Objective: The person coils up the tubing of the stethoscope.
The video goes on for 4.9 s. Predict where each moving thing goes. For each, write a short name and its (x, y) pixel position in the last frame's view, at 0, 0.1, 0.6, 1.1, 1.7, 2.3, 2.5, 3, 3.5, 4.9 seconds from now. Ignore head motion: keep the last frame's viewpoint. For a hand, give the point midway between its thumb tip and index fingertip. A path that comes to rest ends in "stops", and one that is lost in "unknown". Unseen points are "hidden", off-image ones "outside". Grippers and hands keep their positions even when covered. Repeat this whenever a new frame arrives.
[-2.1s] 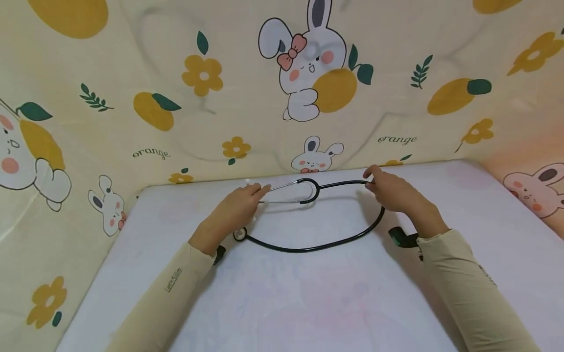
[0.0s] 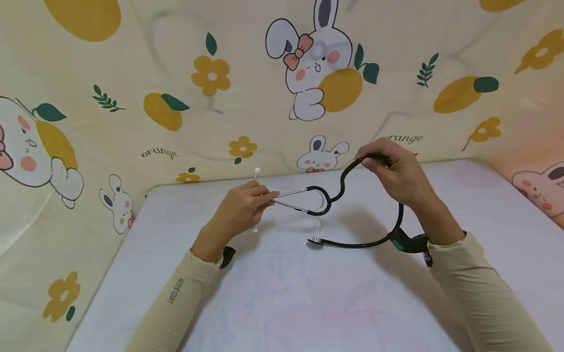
black and silver stethoscope: (328, 205) (331, 206) (341, 216) (346, 228) (345, 233) (332, 200) (333, 193) (294, 165) (278, 165) (288, 185)
left hand: (282, 199) (283, 200) (301, 211) (312, 220) (319, 219) (309, 203) (310, 201) (276, 174) (263, 168) (272, 187)
right hand: (365, 159) (362, 161) (336, 179) (319, 200) (318, 208) (349, 180) (349, 173) (304, 197) (305, 200) (298, 226)

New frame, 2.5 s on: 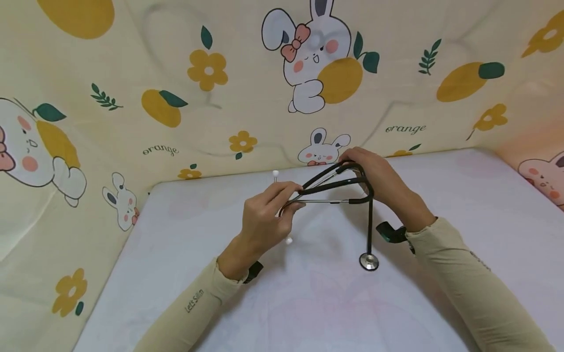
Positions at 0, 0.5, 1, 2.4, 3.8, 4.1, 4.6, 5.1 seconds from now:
black and silver stethoscope: (333, 187) (294, 160) (278, 159) (289, 180) (338, 206) (325, 183) (298, 166) (293, 163)
left hand: (310, 196) (275, 169) (262, 163) (272, 182) (316, 213) (304, 193) (285, 175) (279, 174)
right hand: (350, 167) (305, 191) (305, 194) (298, 220) (343, 167) (324, 185) (311, 193) (315, 191)

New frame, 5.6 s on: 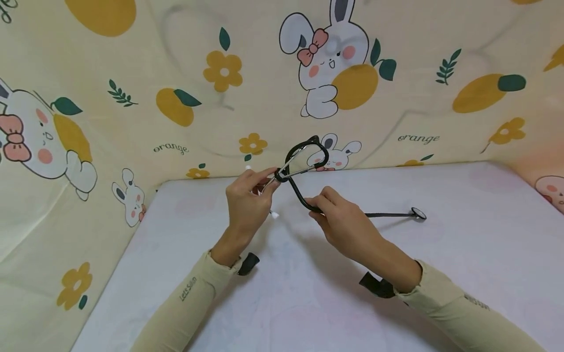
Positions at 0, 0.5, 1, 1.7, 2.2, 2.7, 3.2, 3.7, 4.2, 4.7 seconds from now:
black and silver stethoscope: (298, 167) (304, 174) (318, 206) (340, 219) (339, 216) (343, 226) (338, 220) (315, 183) (300, 169) (291, 164)
left hand: (284, 175) (290, 182) (311, 199) (325, 221) (328, 217) (331, 226) (331, 219) (303, 188) (289, 174) (281, 170)
right hand: (314, 209) (316, 211) (325, 204) (337, 205) (336, 199) (337, 206) (333, 197) (337, 178) (323, 196) (320, 199)

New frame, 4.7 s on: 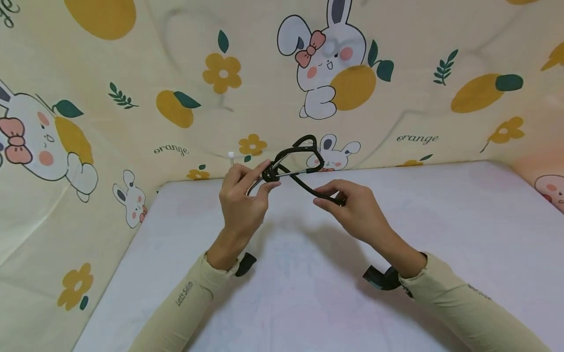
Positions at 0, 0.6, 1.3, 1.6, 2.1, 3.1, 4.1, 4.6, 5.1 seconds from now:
black and silver stethoscope: (290, 164) (283, 167) (287, 170) (303, 187) (321, 209) (341, 220) (334, 216) (318, 196) (301, 179)
left hand: (279, 170) (274, 169) (282, 175) (294, 188) (317, 209) (331, 219) (327, 213) (311, 196) (295, 180)
right hand: (319, 199) (306, 219) (303, 230) (315, 224) (329, 204) (338, 188) (331, 192) (325, 197) (329, 198)

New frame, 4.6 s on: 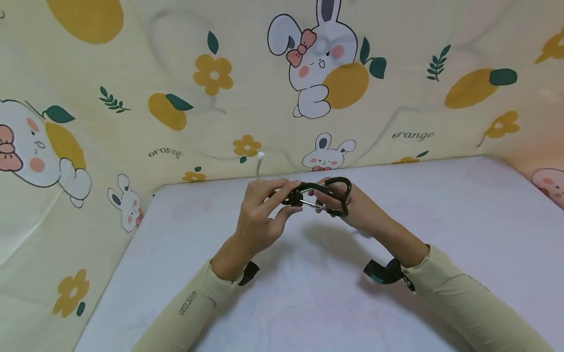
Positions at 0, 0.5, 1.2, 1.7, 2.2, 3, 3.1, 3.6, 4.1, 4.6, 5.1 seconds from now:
black and silver stethoscope: (313, 196) (295, 179) (282, 170) (286, 177) (305, 199) (324, 220) (324, 220) (327, 225) (321, 209) (307, 190) (297, 180)
left hand: (305, 196) (289, 180) (277, 175) (282, 180) (301, 198) (320, 221) (320, 223) (322, 225) (316, 211) (304, 193) (292, 181)
right hand: (320, 197) (324, 198) (319, 202) (312, 217) (319, 213) (329, 199) (329, 199) (327, 202) (325, 197) (328, 190) (324, 187)

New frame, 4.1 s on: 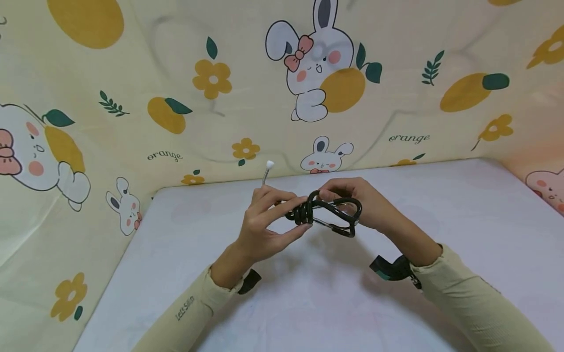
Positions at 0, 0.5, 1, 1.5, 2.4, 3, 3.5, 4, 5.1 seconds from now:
black and silver stethoscope: (319, 211) (305, 192) (295, 182) (292, 179) (293, 182) (297, 183) (297, 186) (299, 188) (301, 188)
left hand: (314, 213) (302, 196) (290, 183) (287, 181) (291, 185) (295, 189) (296, 189) (295, 191) (297, 194)

